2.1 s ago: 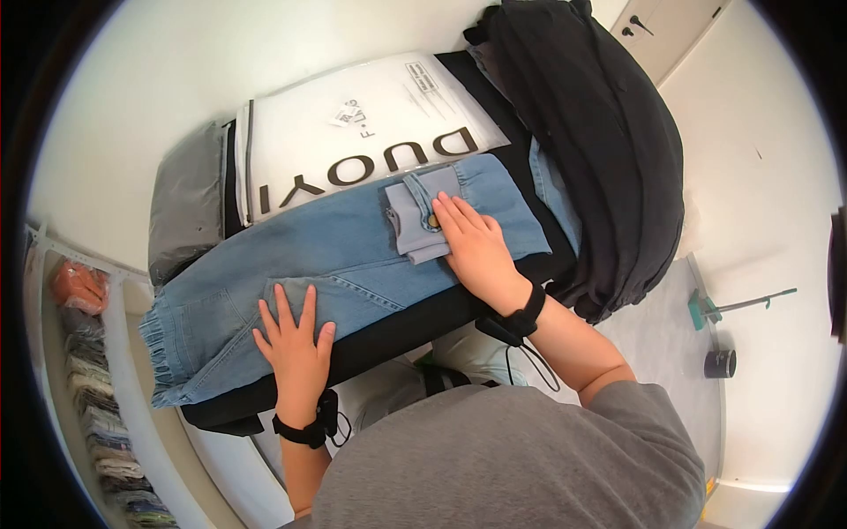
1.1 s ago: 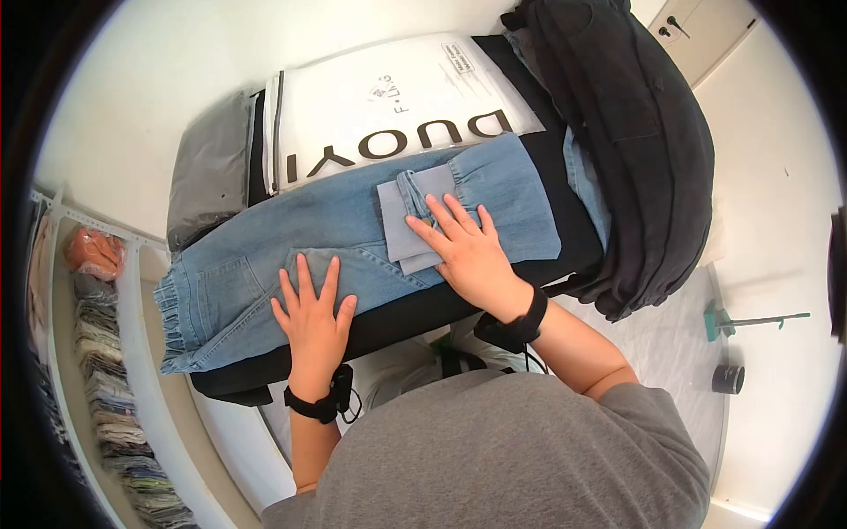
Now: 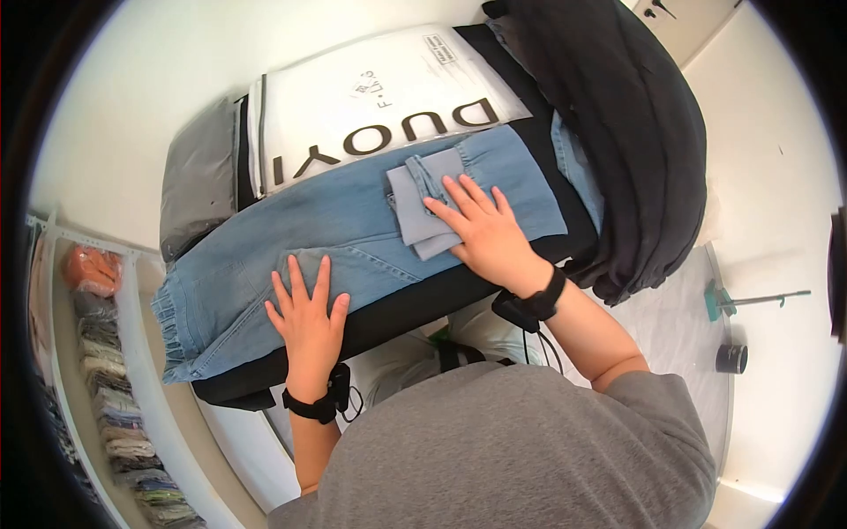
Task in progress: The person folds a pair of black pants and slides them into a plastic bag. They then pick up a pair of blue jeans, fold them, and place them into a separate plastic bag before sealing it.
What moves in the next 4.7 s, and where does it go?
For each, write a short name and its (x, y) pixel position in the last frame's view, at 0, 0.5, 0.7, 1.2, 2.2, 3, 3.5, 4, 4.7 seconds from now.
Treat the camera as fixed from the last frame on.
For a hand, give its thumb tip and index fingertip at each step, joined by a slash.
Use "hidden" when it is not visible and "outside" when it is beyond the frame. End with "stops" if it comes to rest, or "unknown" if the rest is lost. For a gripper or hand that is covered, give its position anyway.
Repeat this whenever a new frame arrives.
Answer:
blue jeans: (347, 231) (348, 228) (349, 227) (334, 237) (253, 285) (344, 234) (352, 228) stops
right hand: (458, 241)/(431, 200) (533, 208)/(554, 182) (571, 206)/(555, 198) (469, 221)/(469, 213) (338, 275)/(303, 247) (467, 230)/(449, 228) (514, 139)/(504, 129) (509, 124)/(514, 125) (502, 128)/(499, 125)

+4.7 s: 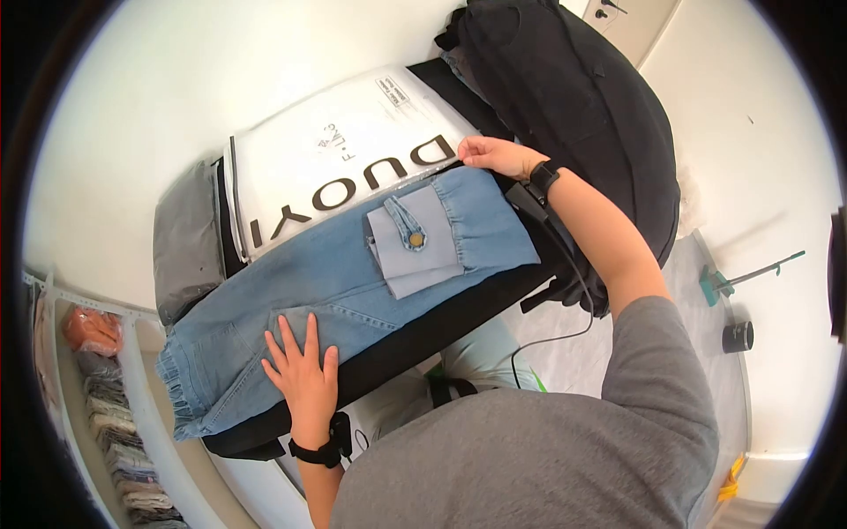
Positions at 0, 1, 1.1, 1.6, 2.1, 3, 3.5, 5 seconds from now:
blue jeans: (337, 278) (340, 287) (340, 288) (344, 287) (340, 289) (344, 283) (337, 293) (248, 348)
right hand: (463, 164)/(460, 162) (526, 241)/(496, 222) (529, 243)/(500, 222) (509, 208)/(484, 185) (451, 189)/(455, 180) (529, 220)/(535, 216) (464, 242)/(451, 237) (345, 338)/(306, 318)

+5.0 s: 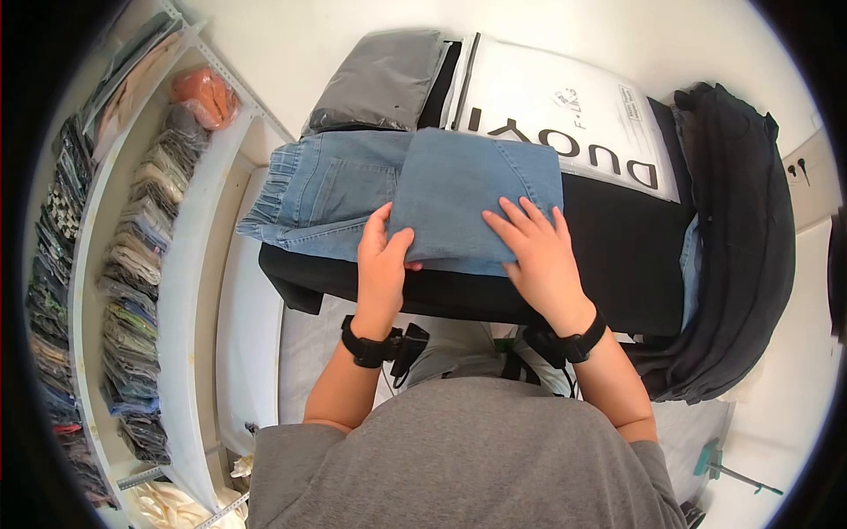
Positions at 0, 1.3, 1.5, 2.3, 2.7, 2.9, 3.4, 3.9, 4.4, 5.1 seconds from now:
blue jeans: (417, 198) (404, 201) (403, 201) (407, 204) (406, 202) (405, 198) (433, 187) (490, 201) (492, 201) (514, 205)
left hand: (408, 225)/(397, 203) (260, 208)/(256, 208) (287, 217)/(282, 211) (290, 202)/(272, 200) (258, 226)/(277, 233) (270, 207)/(281, 213) (361, 166)/(331, 141) (500, 256)/(510, 227) (461, 281)/(497, 234) (474, 300)/(508, 245)
right hand: (510, 258)/(498, 215) (457, 282)/(439, 229) (448, 279)/(433, 226) (327, 249)/(316, 217) (325, 269)/(317, 224) (320, 263)/(317, 222) (480, 252)/(482, 227) (541, 213)/(538, 192) (566, 220)/(558, 232) (569, 242)/(557, 220)

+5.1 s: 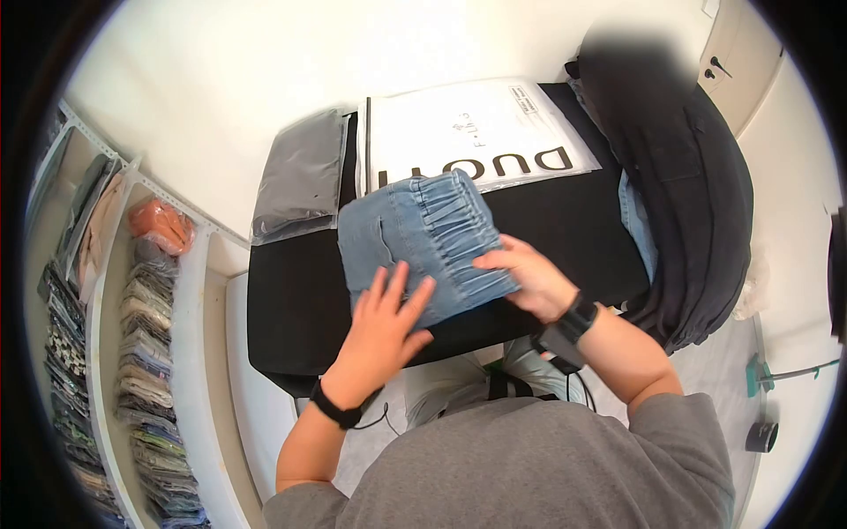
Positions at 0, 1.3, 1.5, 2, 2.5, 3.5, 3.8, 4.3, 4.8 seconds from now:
blue jeans: (421, 247) (515, 267) (510, 243) (506, 235) (502, 251) (508, 252) (530, 254) (614, 277) (653, 288)
clear DUOYI plastic bag: (470, 132) (470, 132) (470, 132) (470, 132) (470, 132) (470, 132) (468, 137) (480, 155) (523, 204)
left hand: (422, 339)/(427, 283) (471, 261)/(450, 194) (445, 266)/(449, 217) (490, 289)/(544, 259) (469, 347)/(515, 304) (487, 333)/(496, 307) (379, 202)/(380, 186) (439, 223)/(445, 216) (504, 307)/(515, 278)
right hand: (480, 259)/(467, 243) (567, 268)/(548, 257) (572, 246)/(547, 229) (562, 205)/(531, 216) (548, 239)/(534, 245) (557, 257)/(536, 250) (593, 261)/(566, 254) (668, 302)/(640, 285) (700, 319)/(673, 298)

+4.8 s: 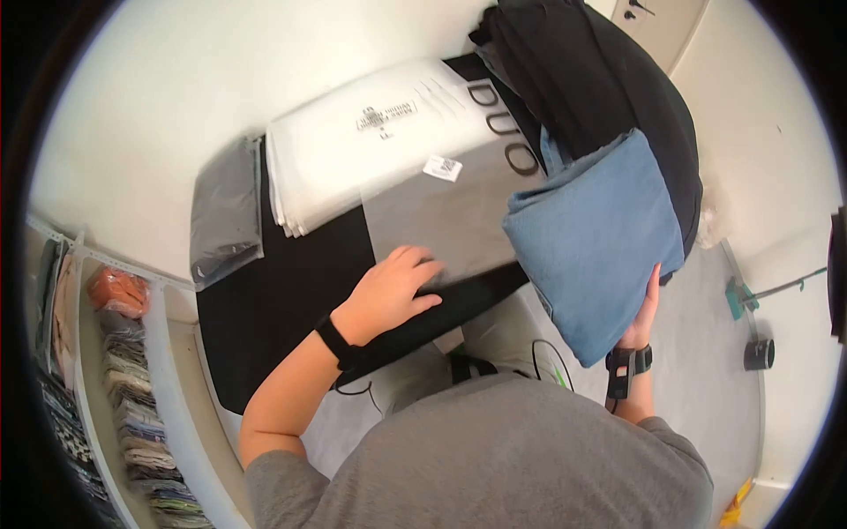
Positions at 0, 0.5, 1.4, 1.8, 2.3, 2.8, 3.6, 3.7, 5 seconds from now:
blue jeans: (596, 241) (612, 252) (591, 280) (535, 288) (505, 305) (499, 290) (472, 289) (472, 279) (459, 272)
clear DUOYI plastic bag: (443, 185) (446, 193) (448, 193) (450, 197) (459, 184) (458, 162) (432, 158) (420, 158) (351, 175)
left hand: (432, 297)/(437, 266) (432, 269)/(428, 249) (435, 261)/(425, 251) (428, 258)/(447, 241) (406, 250)/(430, 197) (407, 254)/(445, 219) (376, 279)/(410, 247) (370, 282)/(402, 250) (345, 267)/(334, 234)
right hand: (655, 264)/(620, 247) (671, 277)/(641, 258) (654, 290)/(620, 278) (604, 280)/(571, 276) (558, 271)/(529, 274) (528, 236)/(502, 255) (495, 226)/(470, 249) (501, 215)/(472, 238) (495, 216)/(469, 237)

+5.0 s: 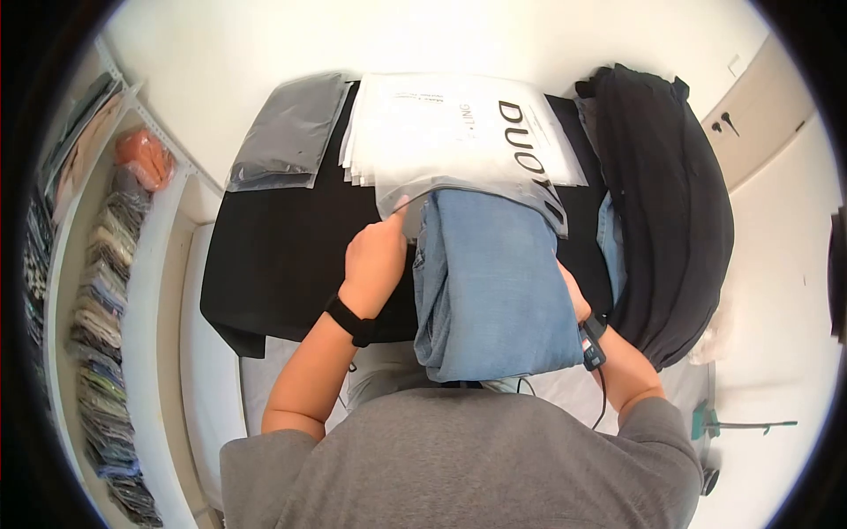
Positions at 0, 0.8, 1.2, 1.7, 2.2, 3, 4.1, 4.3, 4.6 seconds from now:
blue jeans: (492, 284) (485, 248) (492, 240) (489, 239) (489, 233) (464, 173) (440, 136) stops
clear DUOYI plastic bag: (463, 152) (464, 168) (465, 169) (461, 180) (466, 191) (472, 198) (462, 177) (465, 181) (459, 192)
left hand: (396, 233)/(399, 198) (396, 270)/(417, 229) (394, 283)/(406, 256) (399, 281)/(408, 254) (406, 277)/(401, 259) (440, 312)/(456, 290) (404, 269)/(419, 248) (405, 278)/(421, 257) (390, 293)/(385, 256)
right hand: (546, 249)/(513, 258) (526, 219)/(503, 230) (541, 231)/(518, 234) (526, 247)/(513, 247) (525, 239)/(516, 238) (478, 191)/(461, 186) (443, 158)/(429, 157) (436, 169)/(433, 163) (446, 237)/(429, 233)

